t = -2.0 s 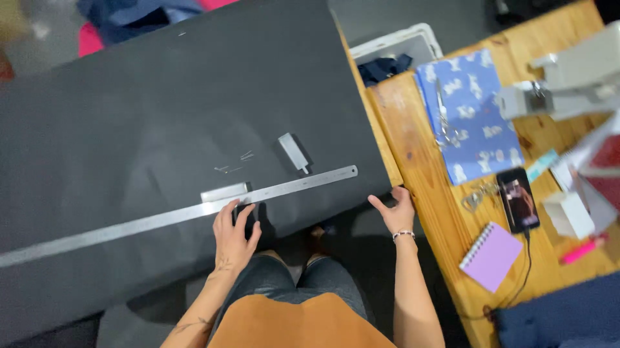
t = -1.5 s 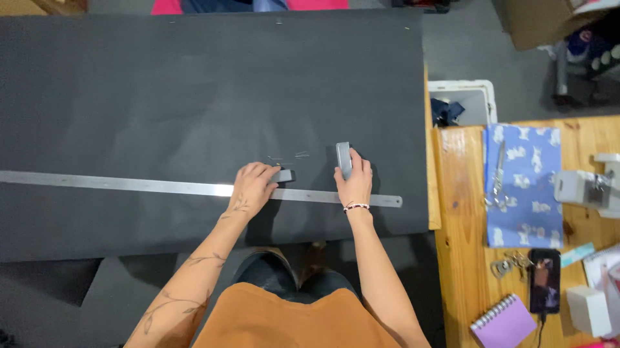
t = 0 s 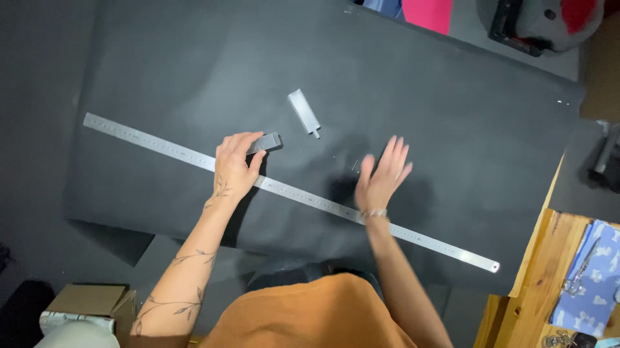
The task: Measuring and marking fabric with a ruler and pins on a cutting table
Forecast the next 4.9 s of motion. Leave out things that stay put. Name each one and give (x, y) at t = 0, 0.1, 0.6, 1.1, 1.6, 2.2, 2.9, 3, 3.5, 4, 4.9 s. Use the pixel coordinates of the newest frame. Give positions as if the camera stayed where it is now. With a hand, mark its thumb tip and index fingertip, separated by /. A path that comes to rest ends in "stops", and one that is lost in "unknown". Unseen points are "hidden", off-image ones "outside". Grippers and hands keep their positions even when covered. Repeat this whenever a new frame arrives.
long steel ruler: (286, 190) (286, 190) (286, 190) (286, 190) (286, 190) (306, 199) (286, 190) (269, 186) (246, 160) (316, 173) (316, 173)
large black fabric sheet: (310, 145) (310, 145) (310, 145) (310, 145) (310, 145) (332, 145) (314, 175) (306, 174) (301, 180) (284, 152) (296, 149)
plain metal block weight: (260, 144) (262, 141) (261, 147) (238, 124) (229, 119) stops
bunch of sewing pins: (351, 163) (351, 163) (300, 139) (286, 134) stops
left hand: (263, 153)/(261, 136) (265, 150)/(263, 133) (261, 156)/(259, 140) (237, 135)/(240, 116) (299, 175)/(316, 155) (375, 241)/(373, 216) (353, 238)/(341, 206) (340, 232)/(323, 199) (316, 195)/(286, 168) (336, 269)/(319, 242) (270, 287)/(271, 286)
right hand: (369, 157)/(393, 139) (348, 174)/(379, 157) (263, 156)/(299, 136) (336, 175)/(331, 170) (464, 280)/(474, 276) (432, 289)/(439, 288) outside outside outside (347, 213)/(349, 186) (481, 191)/(489, 196)

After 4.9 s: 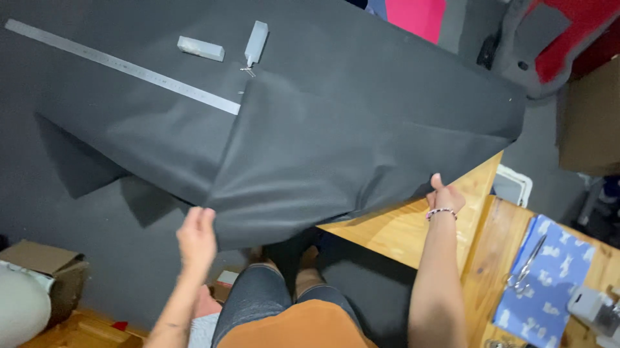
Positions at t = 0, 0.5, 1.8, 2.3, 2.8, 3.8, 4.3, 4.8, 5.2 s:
large black fabric sheet: (266, 111) (306, 127) (313, 143) (326, 144) (342, 144) (305, 133) (294, 142) (284, 150) (283, 145)
left hand: (206, 211)/(209, 215) (293, 186)/(271, 164) (340, 194)/(326, 166) (359, 198)/(349, 170) (287, 205)/(286, 195) (103, 178)/(127, 188) (98, 158)/(123, 169) (44, 184)/(40, 193) (15, 182)/outside
right hand: (432, 177)/(441, 184) (513, 197)/(522, 207) (581, 188)/(567, 205) unknown

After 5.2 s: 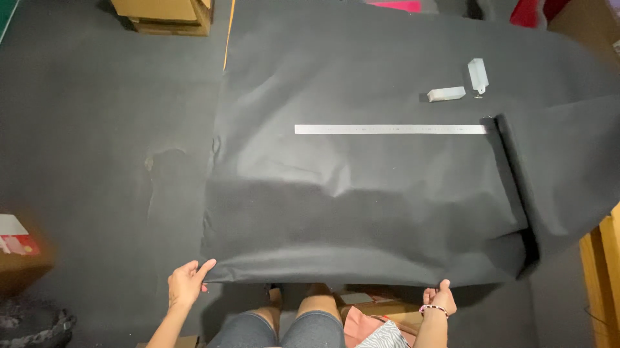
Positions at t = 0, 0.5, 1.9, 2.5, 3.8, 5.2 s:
long steel ruler: (402, 129) (402, 129) (402, 129) (402, 129) (327, 150) (366, 153)
large black fabric sheet: (387, 155) (386, 159) (395, 154) (386, 128) stops
left hand: (214, 261)/(189, 278) (207, 262)/(188, 281) (204, 267)/(205, 270) (224, 249)/(222, 247) (236, 94)/(238, 79) (263, 22)/(278, 6)
right hand: (445, 281)/(441, 291) (444, 286)/(435, 298) (433, 287)/(448, 289) (346, 153)/(362, 136) (273, 128)/(295, 119) (347, 99)/(363, 108)

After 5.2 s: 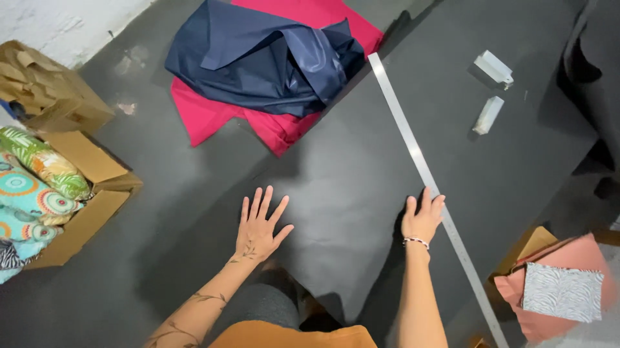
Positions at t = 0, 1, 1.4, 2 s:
long steel ruler: (436, 198) (395, 237) (393, 245) (390, 247)
left hand: (292, 226)/(288, 198) (332, 200)/(326, 175) (326, 210)/(326, 187) (325, 211)/(325, 187)
right hand: (412, 199)/(428, 190) (384, 258)/(393, 241) (382, 271)/(395, 252) (377, 272)/(393, 255)

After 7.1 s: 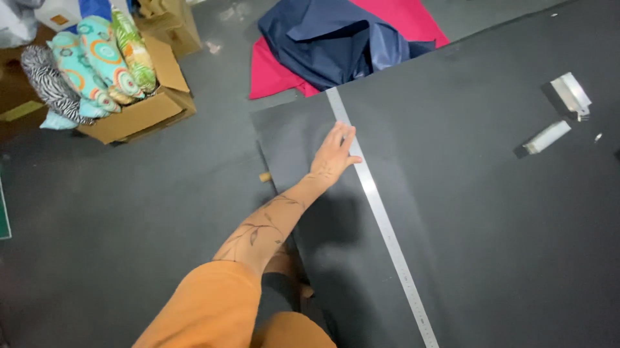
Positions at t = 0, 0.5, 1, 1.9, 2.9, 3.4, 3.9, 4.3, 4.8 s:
long steel ruler: (386, 227) (393, 249) (387, 247) (381, 201) (448, 141) (470, 101) stops
single sewing pin: hidden hidden hidden hidden hidden (542, 139) (453, 43) (446, 34) (462, 36)
left hand: (361, 160)/(352, 129) (358, 153)/(352, 123) (357, 153)/(350, 124) (309, 182)/(316, 154) (339, 137)/(338, 132) (457, 91)/(468, 55) (456, 86)/(463, 51) (456, 80)/(461, 49) (455, 77)/(460, 43)

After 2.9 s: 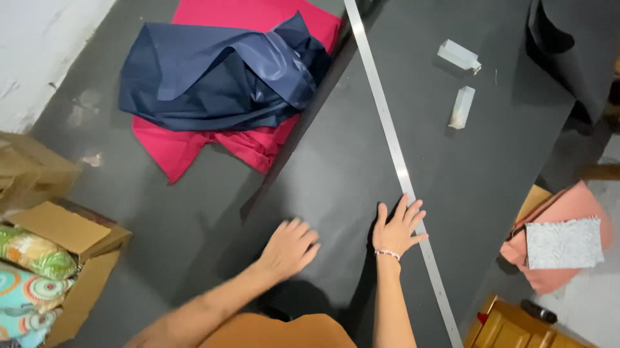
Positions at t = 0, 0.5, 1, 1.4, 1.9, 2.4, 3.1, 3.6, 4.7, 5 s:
long steel ruler: (403, 176) (396, 125) stops
large black fabric sheet: (407, 174) (407, 174) (407, 174) (407, 174) (407, 174) (407, 174) (418, 136) (417, 134) (432, 112) (432, 112)
single sewing pin: hidden (473, 134) (347, 76) (337, 75) (352, 68) (348, 74) (348, 75) (348, 79) stops
left hand: (320, 246)/(315, 239) (382, 126)/(372, 91) (377, 121)/(365, 91) (376, 118)/(362, 90) (373, 117)/(359, 87) (359, 95)/(348, 84) (343, 86)/(335, 82) (342, 85)/(340, 80) (384, 113)/(368, 74) (374, 130)/(356, 93)
right hand: (383, 205)/(407, 197) (471, 143)/(471, 137) (346, 80)/(346, 65) (347, 74)/(343, 75) (361, 63)/(358, 65) (356, 65)/(356, 69) (356, 67)/(354, 72) (349, 74)/(351, 77) (500, 82)/(509, 84) (495, 80)/(509, 85)

